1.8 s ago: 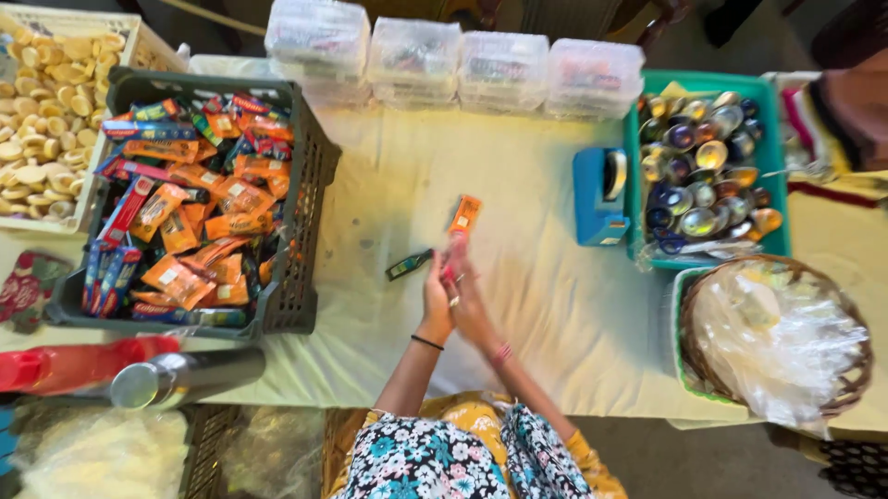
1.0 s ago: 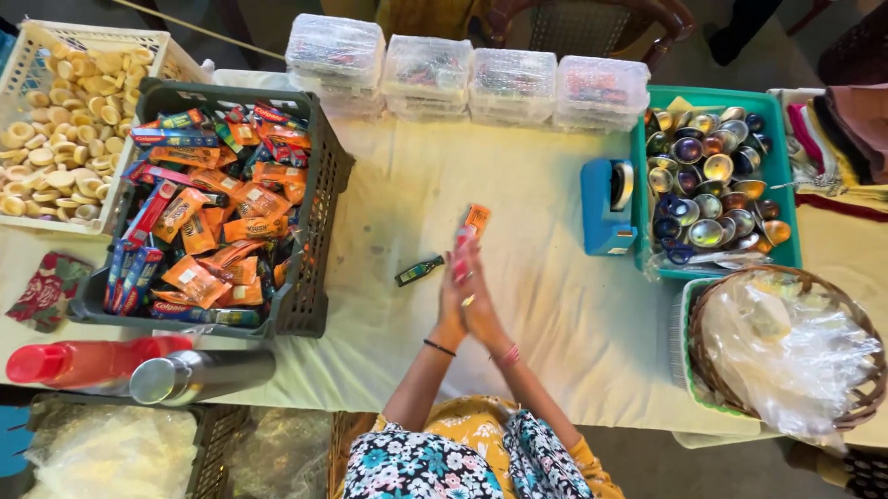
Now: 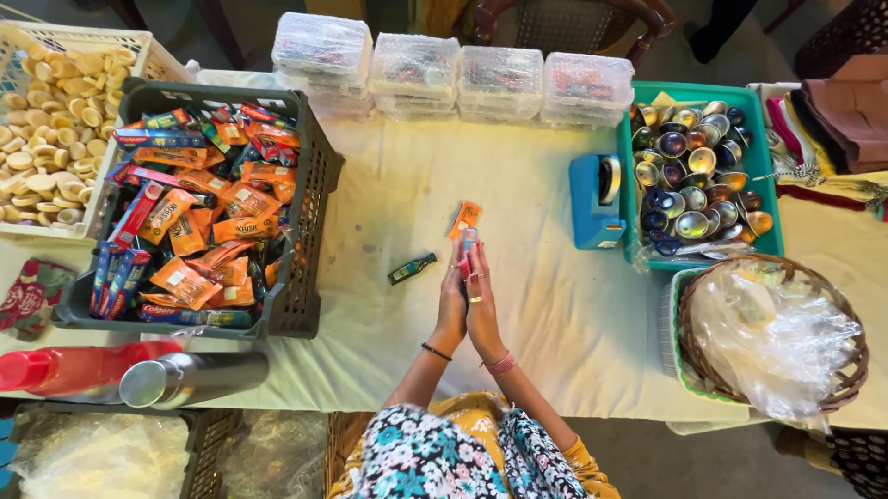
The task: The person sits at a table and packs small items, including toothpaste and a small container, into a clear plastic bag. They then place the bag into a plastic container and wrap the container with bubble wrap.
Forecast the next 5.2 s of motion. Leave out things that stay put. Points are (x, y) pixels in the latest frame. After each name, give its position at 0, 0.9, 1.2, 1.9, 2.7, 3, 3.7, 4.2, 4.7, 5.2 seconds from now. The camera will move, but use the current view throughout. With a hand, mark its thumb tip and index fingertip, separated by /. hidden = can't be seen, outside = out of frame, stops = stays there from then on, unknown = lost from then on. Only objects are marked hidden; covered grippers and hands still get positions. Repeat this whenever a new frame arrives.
small red and blue toothpaste box: (468, 249) (480, 284) (503, 286) (499, 293) (486, 283) (475, 297) (472, 254) (452, 264) (441, 267) (456, 274)
red patterned cloth: (466, 266) (489, 259) (505, 253) (501, 253) (485, 244) (493, 267) (458, 263) (474, 278) (449, 284) (469, 279)
left hand: (458, 261)/(459, 238) (469, 264)/(488, 256) (501, 301)/(488, 279) (489, 286)/(489, 290) (493, 281)/(487, 261) (476, 282)/(484, 285) (466, 270)/(459, 249) (430, 255)/(440, 245) (431, 254)/(435, 239) (459, 260)/(461, 250)
right hand: (477, 273)/(472, 243) (489, 267)/(500, 233) (516, 255)/(514, 242) (517, 257)/(499, 252) (509, 264)/(495, 239) (507, 265)/(504, 254) (486, 279)/(477, 286) (480, 279)/(469, 282) (459, 299)/(451, 273) (481, 278)/(467, 290)

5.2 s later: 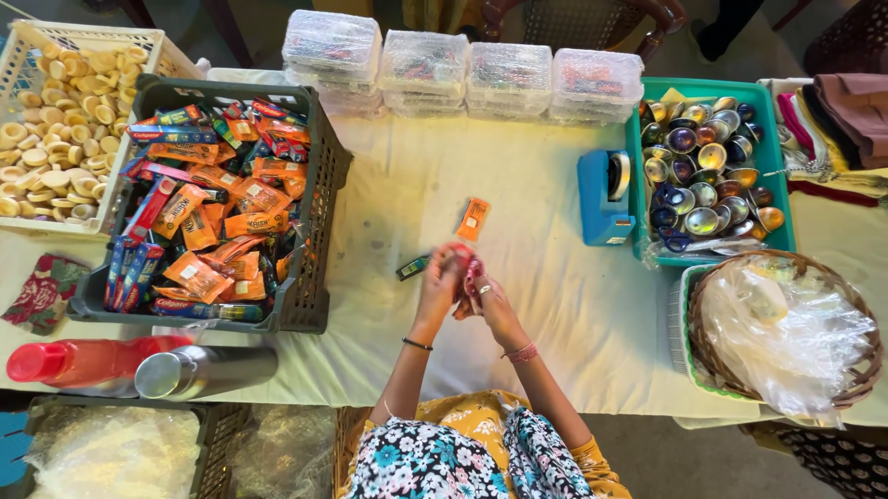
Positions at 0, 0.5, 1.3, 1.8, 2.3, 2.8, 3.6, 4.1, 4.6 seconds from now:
small red and blue toothpaste box: (457, 270) (461, 270) (458, 257) (479, 296) (486, 294) (475, 278) (466, 258) (458, 259) (449, 258)
red patterned cloth: (469, 274) (473, 301) (486, 288) (467, 296) (474, 296) stops
left hand: (460, 256)/(462, 246) (448, 257)/(453, 240) (444, 254)/(433, 238) (475, 278)/(487, 258) (479, 277)/(488, 255) (474, 265)/(478, 247) (456, 241)/(460, 224) (441, 232)/(453, 222) (431, 235)/(436, 223)

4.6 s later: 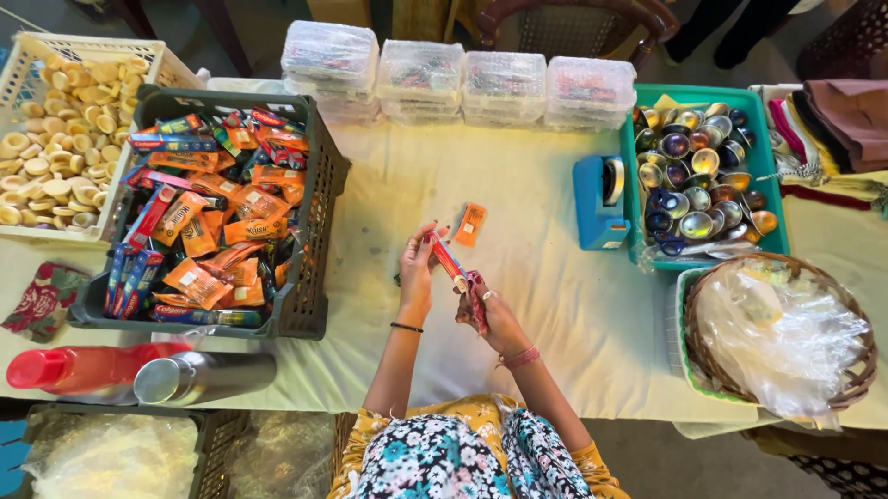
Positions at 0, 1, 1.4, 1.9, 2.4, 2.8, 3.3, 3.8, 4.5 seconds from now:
small red and blue toothpaste box: (447, 259) (489, 304) (488, 295) (499, 315) (489, 308) (474, 279) (461, 296) (471, 265) (497, 279)
red patterned cloth: (476, 301) (496, 270) (495, 270) (503, 273) (510, 267) (484, 279) (467, 282) (445, 293) (486, 274)
left hand: (428, 237)/(433, 224) (491, 284)/(487, 264) (504, 337)/(489, 257) (507, 358)/(503, 284) (482, 303)/(491, 290) (465, 286)/(476, 281) (455, 284)/(469, 297) (443, 277)/(460, 270) (489, 306)/(490, 306)
right hand: (478, 277)/(458, 288) (498, 273)/(486, 283) (503, 273)/(481, 271) (518, 274)/(498, 270) (511, 267)/(513, 252) (485, 278)/(499, 249) (472, 288)/(467, 258) (455, 306)/(442, 273) (518, 266)/(506, 267)

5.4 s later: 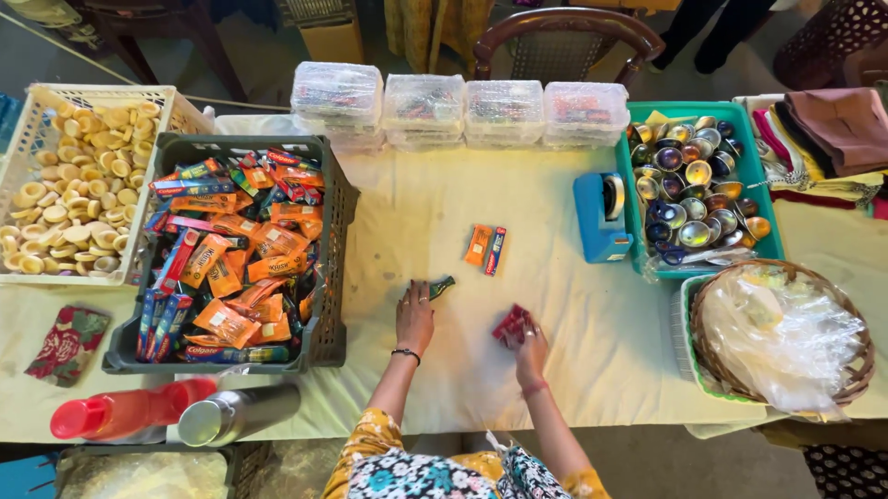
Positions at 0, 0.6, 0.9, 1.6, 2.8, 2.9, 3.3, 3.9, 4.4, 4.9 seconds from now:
red patterned cloth: (512, 326) (497, 299) (496, 306) (531, 271) (507, 272) (520, 278) (512, 270) (537, 279) (535, 271) (525, 282)
small dark green bottle: (438, 287) hidden hidden (518, 288) (503, 289) (506, 293) (517, 308) (518, 290) (517, 286) (514, 298)
left hand: (432, 310)/(424, 280) (488, 306)/(501, 287) (467, 293)/(504, 272) (525, 291)/(513, 292) (511, 302)/(495, 295) (522, 311)/(523, 311) (524, 315)/(513, 322) (513, 297)/(513, 307) (513, 297)/(507, 298) (509, 314)/(494, 317)
right hand: (527, 323)/(523, 313) (508, 304)/(502, 277) (507, 313)/(513, 275) (537, 270)/(521, 264) (507, 261)/(498, 270) (521, 258)/(509, 268) (517, 258)/(504, 260) (553, 258)/(541, 267) (542, 256)/(526, 264) (523, 265)/(515, 270)

